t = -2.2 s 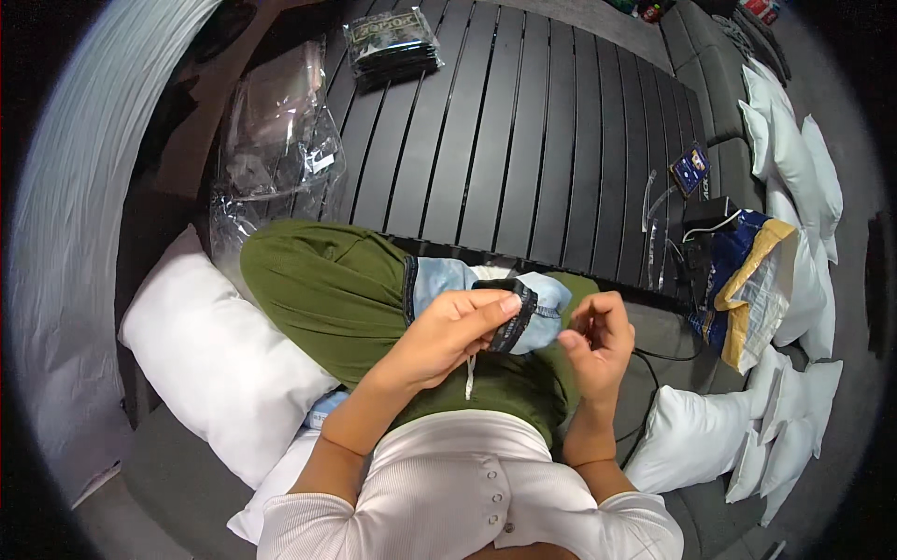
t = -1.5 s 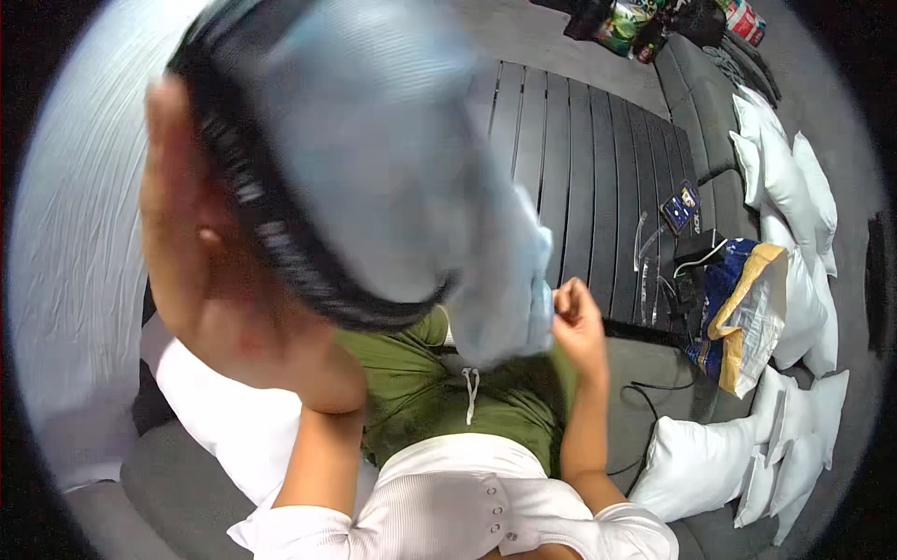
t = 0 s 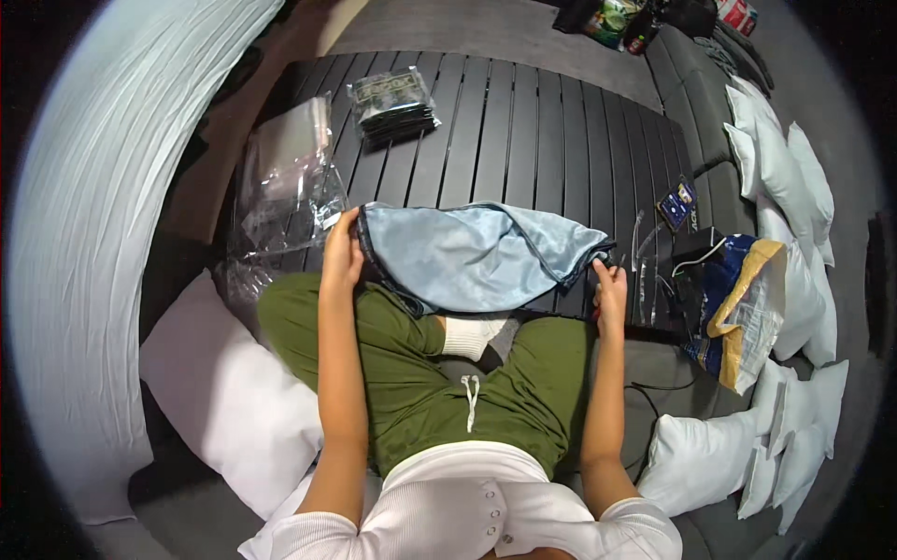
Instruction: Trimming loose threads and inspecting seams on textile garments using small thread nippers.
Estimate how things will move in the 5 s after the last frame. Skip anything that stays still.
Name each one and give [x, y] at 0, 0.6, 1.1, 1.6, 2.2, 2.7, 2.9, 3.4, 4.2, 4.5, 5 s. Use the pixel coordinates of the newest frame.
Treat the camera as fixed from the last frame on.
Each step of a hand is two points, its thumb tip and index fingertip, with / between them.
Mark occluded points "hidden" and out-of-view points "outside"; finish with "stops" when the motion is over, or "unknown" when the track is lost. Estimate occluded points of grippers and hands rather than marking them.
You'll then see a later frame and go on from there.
light blue fabric sleeve with black cuffs: [479, 258] [474, 263] [476, 303] [493, 323] [500, 324] [512, 363] [536, 373] [506, 358] [521, 337] [511, 337] [504, 333]
red-handled thread nippers: [600, 301] [635, 300] [682, 328] [706, 326] [718, 333] [702, 378] [709, 384] [647, 386] [612, 345] [637, 355] [594, 377]
left hand: [350, 207]/[356, 211] [321, 221]/[331, 225] [277, 283]/[293, 290] [319, 313]/[320, 352] [299, 292]/[303, 326] [301, 346]/[291, 364] [343, 353]/[337, 351] [594, 424]/[603, 402] [558, 375]/[553, 371] [540, 369]/[540, 366] [540, 376]/[555, 344]
right hand: [598, 261]/[606, 274] [641, 270]/[647, 272] [696, 300]/[692, 286] [713, 301]/[713, 297] [709, 320]/[711, 314] [701, 382]/[699, 372] [688, 406]/[677, 402] [628, 431]/[626, 416] [585, 338]/[587, 336] [624, 357]/[604, 344] [551, 383]/[569, 357]

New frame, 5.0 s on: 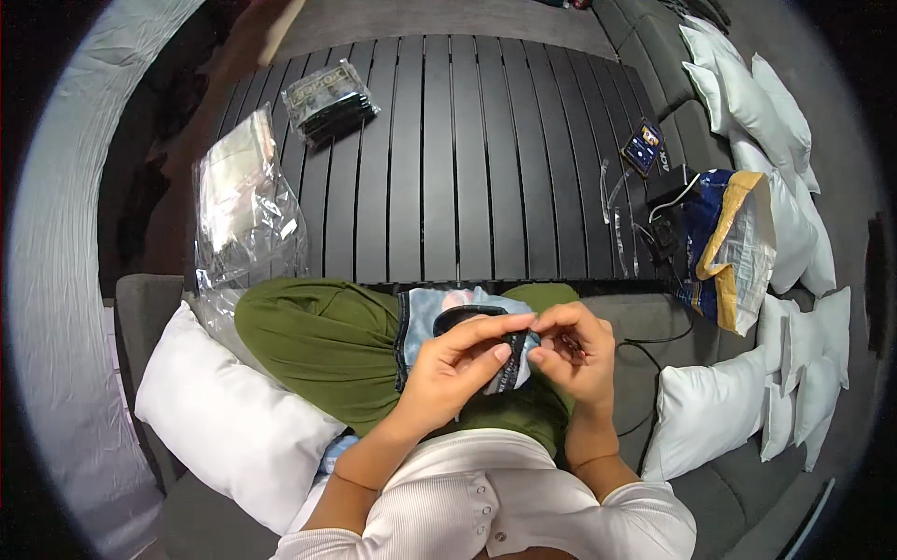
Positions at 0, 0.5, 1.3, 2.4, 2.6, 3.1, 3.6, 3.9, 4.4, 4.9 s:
red-handled thread nippers: [569, 343] [572, 309] [603, 317] [537, 366] [534, 360] [540, 353] [548, 346] [547, 343] [584, 346] [557, 365]
left hand: [507, 351]/[519, 314] [515, 346]/[511, 312] [514, 363]/[518, 323] [502, 357]/[487, 311] [502, 361]/[491, 319] [506, 361]/[497, 321] [512, 362]/[508, 325] [512, 360]/[509, 325] [501, 358]/[493, 314] [494, 353]/[494, 318]
right hand: [523, 356]/[538, 325] [541, 325]/[552, 293] [582, 334]/[589, 289] [497, 378]/[524, 360] [500, 373]/[516, 350] [501, 370]/[521, 351] [514, 366]/[526, 352] [515, 358]/[530, 352] [573, 368]/[566, 357] [508, 366]/[539, 350]

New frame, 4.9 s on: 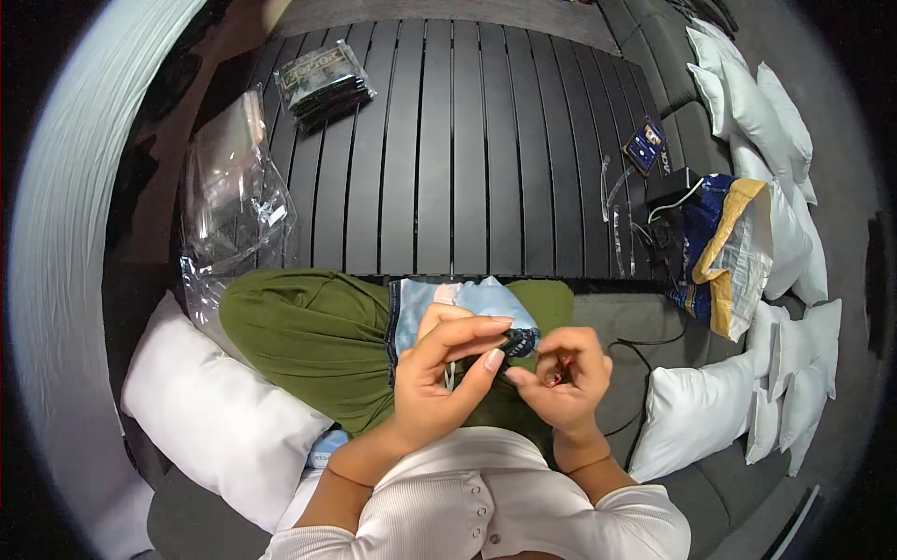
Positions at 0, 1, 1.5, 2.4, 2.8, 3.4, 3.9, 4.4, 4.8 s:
red-handled thread nippers: [559, 372] [574, 355] [576, 351] [591, 360] [536, 357] [531, 354] [535, 360] [553, 369] [567, 366]
left hand: [494, 359]/[497, 323] [518, 353]/[515, 343] [513, 357]/[514, 352] [501, 345]/[506, 342] [507, 346]/[506, 327] [508, 356]/[494, 340] [507, 363]/[494, 348] [501, 356]/[493, 344] [509, 357]/[500, 344]
right hand: [509, 373]/[541, 356] [539, 335]/[540, 337] [538, 336]/[538, 339] [577, 381]/[574, 357] [528, 379]/[539, 362] [517, 366]/[530, 367] [547, 358]/[545, 376] [531, 382]/[547, 366] [523, 354]/[537, 354]

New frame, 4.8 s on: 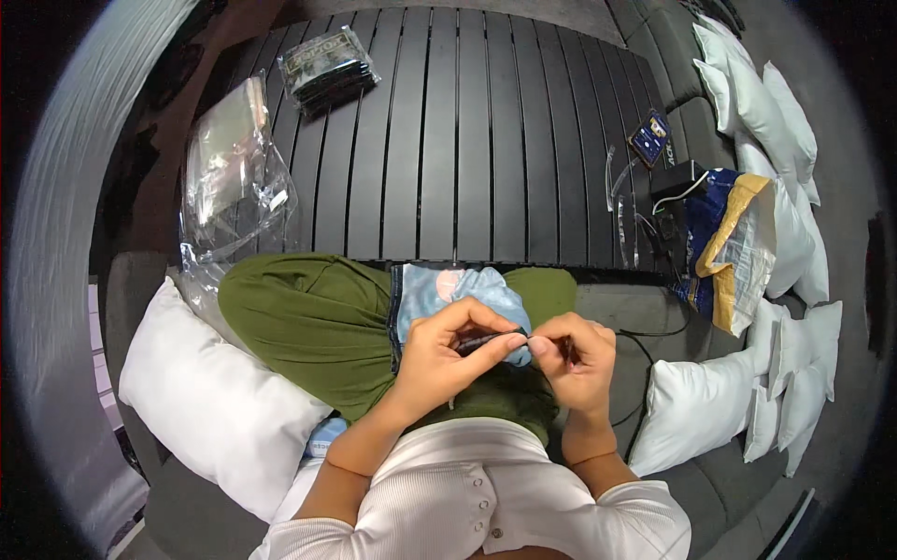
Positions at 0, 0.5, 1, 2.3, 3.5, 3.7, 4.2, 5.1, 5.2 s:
light blue fabric sleeve with black cuffs: [451, 290] [455, 290] [476, 290] [481, 291] [463, 298] [465, 297] [466, 284] stops
red-handled thread nippers: [572, 353] [593, 322] [622, 234] [584, 229] [589, 236] [590, 238] [595, 263] [527, 320] [526, 320]
left hand: [513, 343]/[504, 329] [515, 346]/[506, 335] [491, 322]/[485, 315] [484, 318]/[477, 319] [494, 338]/[497, 342] [491, 334]/[496, 338] [492, 321]/[486, 327] [495, 321]/[499, 310] [493, 323]/[500, 311]
right hand: [527, 340]/[541, 341] [558, 330]/[556, 339] [620, 252]/[629, 223] [581, 236]/[579, 229] [586, 238]/[601, 229] [588, 249]/[604, 247] [590, 259]/[593, 254] [514, 336]/[539, 337] [512, 336]/[538, 338]

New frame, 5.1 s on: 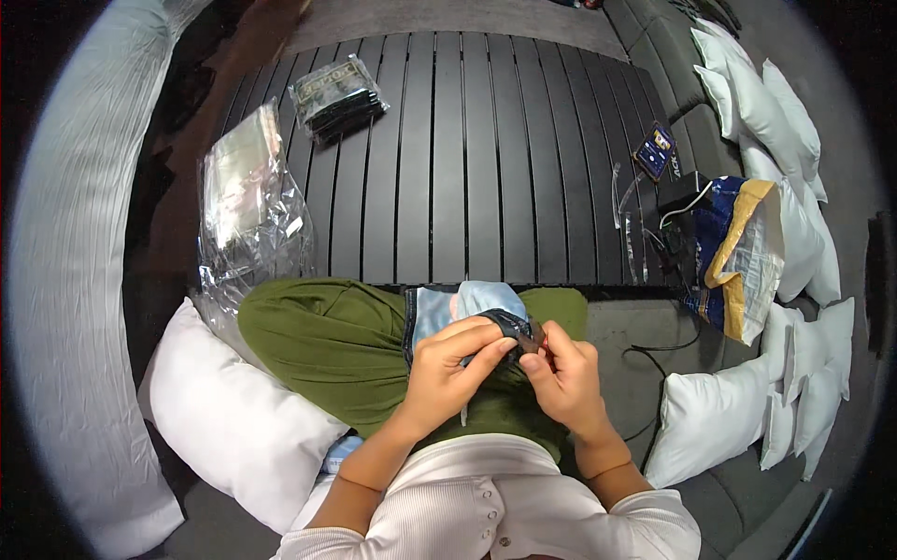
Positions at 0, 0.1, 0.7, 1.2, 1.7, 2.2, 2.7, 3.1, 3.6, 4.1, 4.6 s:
light blue fabric sleeve with black cuffs: [471, 307] [471, 308] [469, 308] [468, 308] [467, 310] [467, 310] [480, 307] [462, 309] [454, 304] stops
red-handled thread nippers: [533, 340] [532, 340] [528, 337] [526, 338] [583, 316] [596, 365] [589, 371] [588, 368] [614, 342] [537, 338] [528, 353]
right hand: [520, 355]/[546, 356] [518, 355]/[545, 357] [515, 351]/[541, 356] [514, 352]/[540, 357] [569, 332]/[570, 339] [536, 352]/[572, 362] [535, 346]/[566, 363] [538, 340]/[565, 360] [580, 341]/[595, 343] [540, 361]/[550, 353] [524, 363]/[541, 367]

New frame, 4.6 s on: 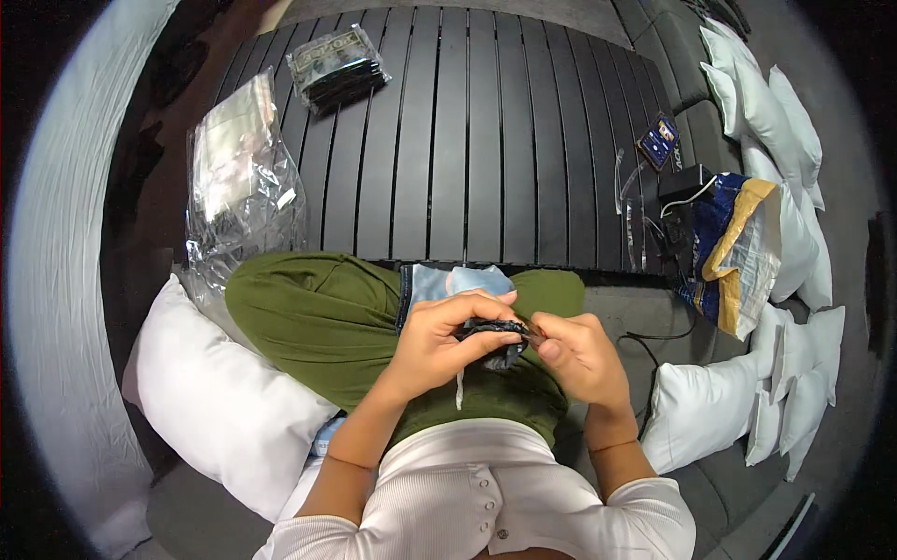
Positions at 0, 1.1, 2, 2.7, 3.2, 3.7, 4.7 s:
red-handled thread nippers: [534, 336] [531, 330] [538, 335] [553, 328] [557, 323] [569, 330] [526, 342]
left hand: [506, 335]/[506, 324] [503, 342]/[503, 285] [504, 349]/[503, 298] [511, 345]/[512, 332] [507, 335]/[503, 312] [506, 338]/[492, 292] [501, 354]/[496, 302]
right hand: [531, 346]/[546, 351] [525, 347]/[551, 349] [522, 355]/[558, 348] [536, 350]/[572, 343] [544, 347]/[569, 338] [548, 351]/[569, 331] [516, 365]/[548, 354]

